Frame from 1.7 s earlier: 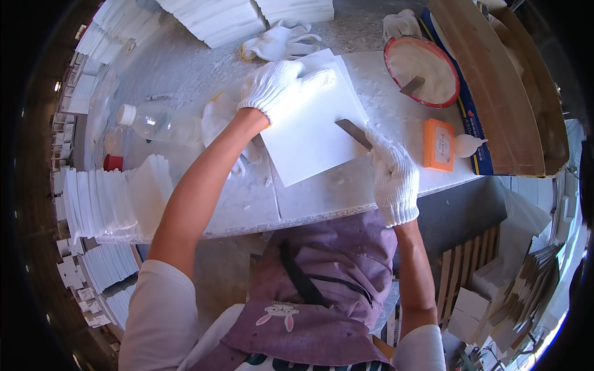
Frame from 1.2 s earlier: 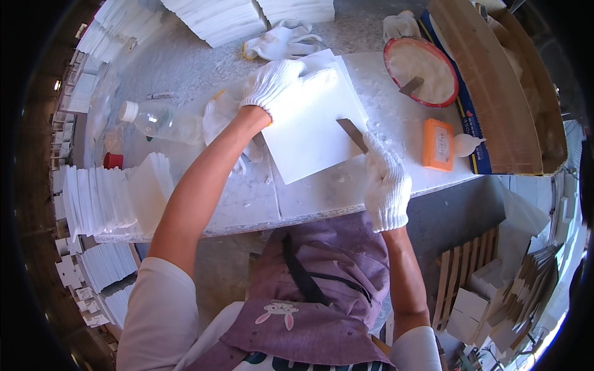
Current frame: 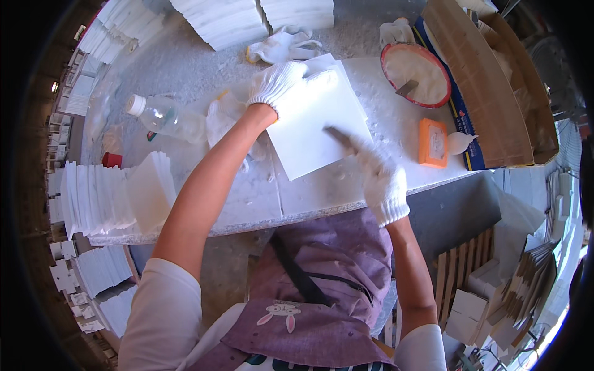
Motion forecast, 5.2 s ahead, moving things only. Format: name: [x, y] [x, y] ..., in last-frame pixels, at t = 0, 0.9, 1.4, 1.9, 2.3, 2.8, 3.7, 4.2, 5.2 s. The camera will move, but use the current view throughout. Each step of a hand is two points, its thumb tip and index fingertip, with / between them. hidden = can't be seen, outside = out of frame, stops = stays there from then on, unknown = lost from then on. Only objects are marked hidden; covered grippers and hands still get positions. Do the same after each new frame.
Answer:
square white tile: [315, 121] [316, 121] [315, 122] [315, 121] [315, 122] [318, 121] [313, 146] [318, 217] [329, 294]
flat metal scraper blade: [343, 140] [351, 119] [357, 137] [355, 126] [357, 125] [339, 190] [356, 209] hidden hidden
left hand: [316, 79]/[299, 79] [330, 80]/[299, 85] [331, 81]/[299, 85] [330, 80]/[300, 85] [322, 78]/[298, 81] [319, 79]/[299, 78] [303, 83]/[305, 92] [278, 156]/[283, 162] [300, 307]/[290, 292]
right hand: [366, 157]/[358, 141] [379, 134]/[364, 117] [382, 150]/[369, 131] [386, 138]/[372, 124] [382, 146]/[371, 128] [361, 197]/[350, 182] [364, 229]/[357, 215] [379, 265]/[359, 246] [377, 317]/[367, 292]

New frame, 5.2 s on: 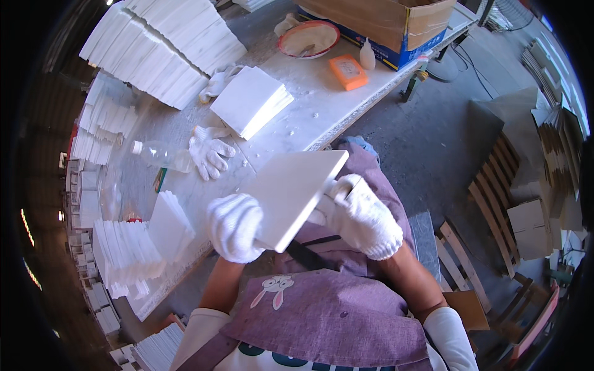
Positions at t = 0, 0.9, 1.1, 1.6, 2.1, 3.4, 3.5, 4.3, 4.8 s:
square white tile: [291, 197] [300, 177] [301, 178] [304, 177] [302, 178] [257, 112] [259, 113] [268, 114] [270, 116]
flat metal scraper blade: hidden [320, 185] [324, 186] [332, 180] [330, 181] [281, 92] [307, 81] [325, 38] [319, 41]
left hand: [282, 231]/[258, 208] [324, 208]/[325, 199] [326, 209]/[326, 201] [322, 205]/[320, 192] [283, 203]/[263, 187] [264, 149]/[243, 129] [262, 148]/[240, 130] [277, 91]/[268, 81] [274, 89]/[266, 80]
right hand: [354, 203]/[331, 185] [330, 192]/[324, 192] [332, 192]/[325, 193] [335, 190]/[328, 190] [333, 191]/[327, 194] [290, 105]/[285, 108] [315, 95]/[311, 97] [333, 29]/[332, 30] [329, 57]/[328, 43]

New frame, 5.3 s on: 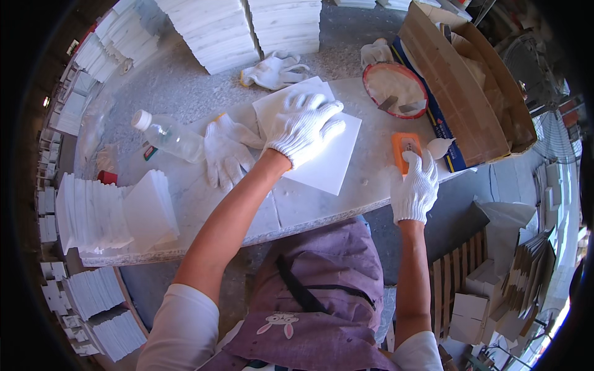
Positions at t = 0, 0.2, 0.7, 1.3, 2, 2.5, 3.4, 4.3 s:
orange sanding block: [407, 152] [407, 151] [372, 134] [375, 137] [369, 157] [369, 145] [364, 166] [367, 142]
right hand: [405, 170]/[413, 156] [397, 167]/[413, 153] [365, 142]/[378, 132] [368, 151]/[379, 139] [361, 166]/[380, 151] [356, 160]/[382, 137] [360, 174]/[375, 155] [362, 154]/[377, 141]

